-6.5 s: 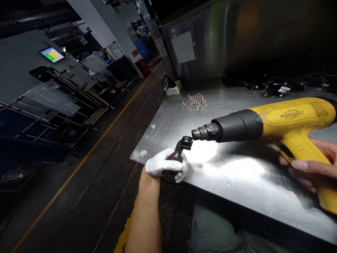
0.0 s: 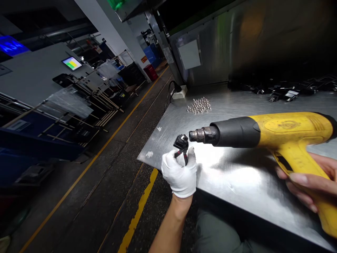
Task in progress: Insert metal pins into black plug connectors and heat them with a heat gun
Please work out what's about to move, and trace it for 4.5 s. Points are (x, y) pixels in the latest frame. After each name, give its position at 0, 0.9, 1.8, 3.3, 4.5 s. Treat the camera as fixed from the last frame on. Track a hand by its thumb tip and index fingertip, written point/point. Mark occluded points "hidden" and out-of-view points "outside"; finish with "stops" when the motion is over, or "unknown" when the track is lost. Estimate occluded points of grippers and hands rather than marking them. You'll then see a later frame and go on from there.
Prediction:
yellow heat gun: (282, 132) (282, 132) hidden (169, 129) (169, 129)
red and black pliers: (183, 153) (183, 153) (156, 182) (230, 156) (234, 156)
black plug connector: (181, 143) (181, 142) (153, 164) (245, 148) (246, 151)
long metal hex key: hidden hidden (328, 217) outside (312, 158)
small metal pin: (184, 137) (183, 137) (153, 162) (251, 149) (264, 153)
left hand: (191, 150)/(179, 153) (190, 150)/(179, 152) (160, 180)/(163, 171) (239, 161)/(229, 153) (242, 162)/(230, 159)

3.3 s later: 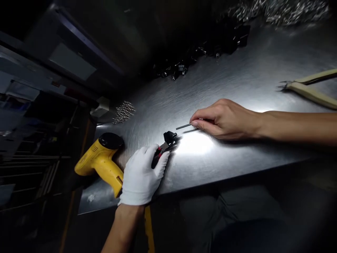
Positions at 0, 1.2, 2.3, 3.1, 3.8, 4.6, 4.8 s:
red and black pliers: (160, 153) (163, 151) (169, 151) (172, 153) (155, 164) (142, 181) (141, 181)
black plug connector: (170, 138) (173, 139) (175, 138) (177, 139) (157, 144) (141, 160) (140, 161)
long metal hex key: (191, 124) (193, 126) (195, 128) (192, 126) (174, 126) (102, 122) (90, 121)
small metal pin: (175, 135) (179, 135) (182, 132) (184, 131) (183, 129) hidden hidden
left hand: (167, 154)/(160, 150) (169, 153)/(162, 155) (175, 152)/(166, 162) (178, 155)/(168, 164) (162, 163)/(159, 162) (140, 182)/(141, 172) (138, 182)/(141, 172)
right hand: (197, 124)/(193, 126) (196, 128)/(192, 132) (203, 134)/(198, 137) (206, 136)/(205, 141) (194, 122)/(197, 128) (121, 116)/(121, 108) (116, 116)/(116, 108)

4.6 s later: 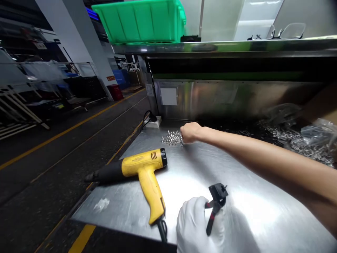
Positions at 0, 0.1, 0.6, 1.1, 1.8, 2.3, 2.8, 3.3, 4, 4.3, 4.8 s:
red and black pliers: (213, 213) (212, 213) (208, 208) outside outside (268, 233) (221, 213) (239, 219) (239, 223) (243, 225) (244, 225)
black plug connector: (218, 192) (217, 192) (213, 187) hidden hidden hidden hidden hidden hidden hidden hidden
black plug connector: hidden hidden hidden hidden hidden hidden (241, 146) (260, 194) (273, 196) (275, 199) (278, 195)
long metal hex key: (222, 154) (216, 149) (196, 134) outside outside (313, 194) stops
left hand: (218, 213)/(207, 204) (216, 213)/(207, 204) (214, 205)/(205, 196) outside outside (283, 242)/(281, 231) (234, 224)/(228, 202) (245, 234)/(250, 206) (247, 243)/(250, 232) (255, 252)/(254, 242) outside/(260, 247)
right hand: (182, 141)/(183, 136) (179, 139)/(180, 134) (199, 136)/(200, 131) outside (336, 205)/(329, 204) (240, 146)/(239, 138) (243, 145)/(237, 143) (270, 194)/(249, 186) (286, 202)/(263, 186) (287, 204)/(268, 190) (289, 201)/(270, 187)

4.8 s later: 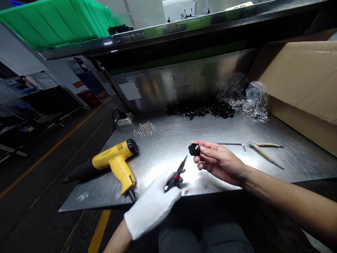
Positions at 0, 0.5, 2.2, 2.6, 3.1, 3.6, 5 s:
yellow heat gun: (113, 157) (113, 157) hidden (200, 129) (201, 132) (198, 132) (198, 132)
red and black pliers: (176, 176) (176, 178) (93, 213) (130, 167) (131, 163) (135, 164) (136, 164)
black plug connector: (194, 149) (187, 157) (104, 185) (139, 155) (139, 150) (143, 150) (144, 150)
left hand: (183, 189)/(187, 185) (182, 188)/(187, 187) (105, 206)/(108, 220) (138, 177)/(134, 185) (141, 170)/(139, 177) (145, 171)/(141, 177) (146, 171)/(143, 178)
right hand: (199, 151)/(191, 146) (193, 157)/(186, 153) unknown

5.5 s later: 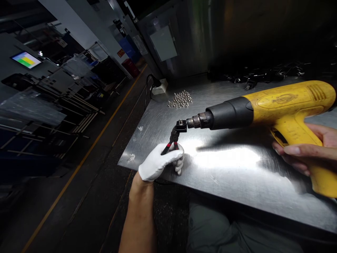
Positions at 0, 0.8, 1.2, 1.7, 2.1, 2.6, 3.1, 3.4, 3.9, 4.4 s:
yellow heat gun: (277, 108) (283, 107) (281, 108) (282, 108) (282, 108) (281, 108) (281, 108) (283, 107) (288, 107) (287, 108)
red and black pliers: (172, 142) (175, 147) (179, 145) (178, 145) (179, 145) (179, 145) (179, 144) (178, 145) (170, 146) (171, 145)
black plug connector: (181, 126) (175, 124) (177, 123) (177, 123) (177, 122) (178, 122) (178, 121) (179, 122) (180, 131) (183, 132)
left hand: (184, 153)/(180, 159) (186, 147)/(183, 158) (187, 143)/(186, 154) (186, 143)/(185, 154) (186, 143)/(185, 153) (187, 144)/(186, 152) (187, 144)/(186, 152) (187, 144)/(185, 155) (183, 154)/(182, 159) (181, 154)/(180, 159)
right hand: (281, 150)/(280, 148) (284, 149)/(280, 149) (287, 151)/(282, 149) (290, 151)/(281, 148) (287, 151)/(282, 148) (287, 151)/(281, 148) (289, 152)/(281, 149) (289, 151)/(282, 148) (298, 152)/(284, 150) (298, 153)/(285, 149)

